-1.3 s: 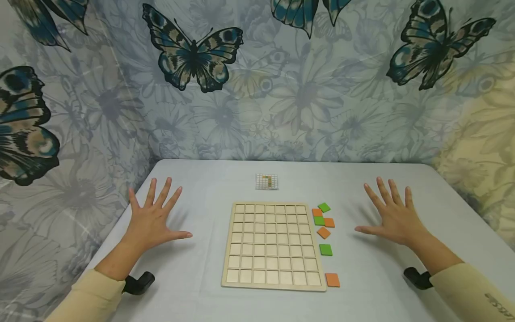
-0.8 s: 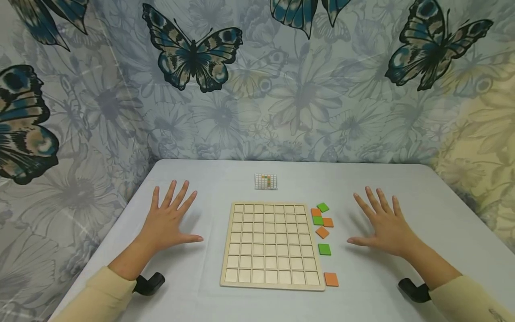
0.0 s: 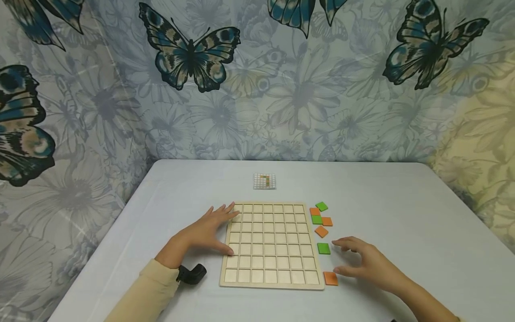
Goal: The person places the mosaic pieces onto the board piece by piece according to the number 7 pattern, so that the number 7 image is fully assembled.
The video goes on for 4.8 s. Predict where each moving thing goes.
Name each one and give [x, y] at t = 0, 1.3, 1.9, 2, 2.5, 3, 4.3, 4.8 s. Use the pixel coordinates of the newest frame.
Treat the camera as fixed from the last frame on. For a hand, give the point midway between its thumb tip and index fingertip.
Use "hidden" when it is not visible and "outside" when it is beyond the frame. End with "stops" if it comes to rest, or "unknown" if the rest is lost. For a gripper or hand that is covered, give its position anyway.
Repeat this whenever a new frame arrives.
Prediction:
orange square mosaic tile: [330, 278] [330, 278] [331, 277] [332, 277] [330, 263] [326, 245] [272, 214] [260, 210]
right hand: [339, 257] [339, 278] [340, 281] [341, 280] [339, 267] [335, 250] [279, 217] [268, 212]

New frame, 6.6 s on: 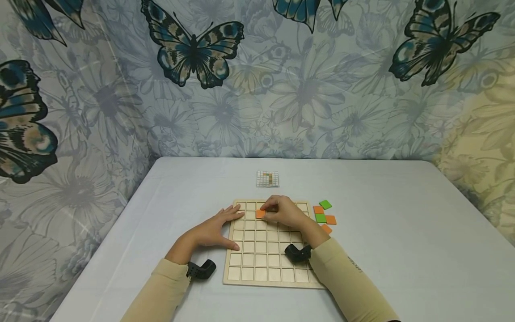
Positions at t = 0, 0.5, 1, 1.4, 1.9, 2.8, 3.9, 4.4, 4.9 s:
right hand: [267, 215] [266, 215] [272, 211] [286, 211] [304, 222] [332, 241] [336, 250] stops

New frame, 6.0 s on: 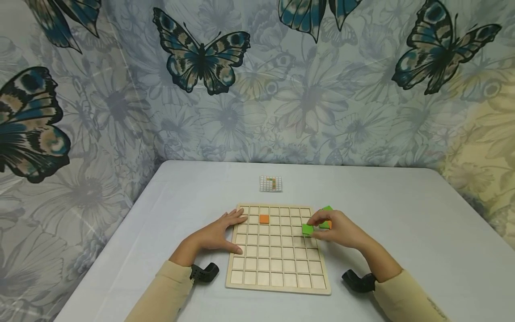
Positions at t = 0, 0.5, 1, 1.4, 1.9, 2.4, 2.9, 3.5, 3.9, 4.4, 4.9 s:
green square mosaic tile: [307, 230] [293, 220] [280, 215] [273, 212] [273, 215] [274, 218] stops
right hand: [317, 232] [302, 222] [289, 216] [282, 213] [281, 216] [282, 219] stops

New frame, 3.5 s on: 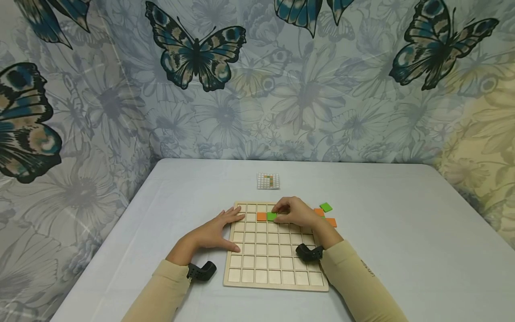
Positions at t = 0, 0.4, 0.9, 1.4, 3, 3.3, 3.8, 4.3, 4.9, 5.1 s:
right hand: [279, 218] [280, 218] [280, 219] [281, 219] [321, 226] [328, 231] [332, 234] stops

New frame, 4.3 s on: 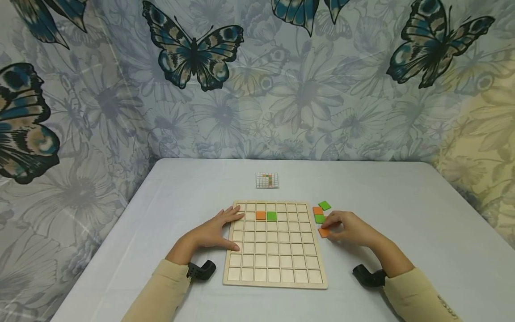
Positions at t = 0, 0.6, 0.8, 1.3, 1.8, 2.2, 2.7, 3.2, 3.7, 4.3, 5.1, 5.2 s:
orange square mosaic tile: [324, 233] [324, 233] [323, 230] [312, 222] [297, 217] [288, 215] [283, 215] stops
right hand: [332, 234] [332, 235] [332, 233] [320, 224] [306, 218] [296, 217] [291, 216] [289, 216] [289, 216] [305, 212] [327, 217] [328, 218]

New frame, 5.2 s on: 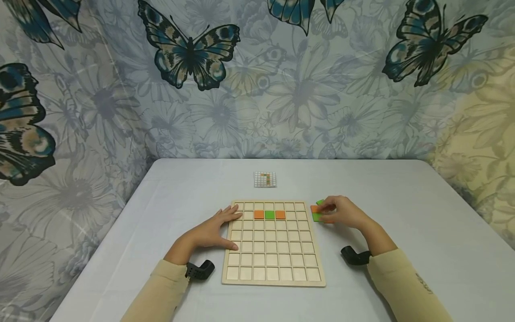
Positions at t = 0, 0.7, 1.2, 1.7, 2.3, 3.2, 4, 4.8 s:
green square mosaic tile: [317, 217] [318, 217] [318, 217] [316, 216] [304, 214] [288, 217] [282, 224] [281, 224]
right hand: [326, 217] [327, 218] [327, 219] [325, 217] [313, 215] [297, 219] [290, 225] [289, 226]

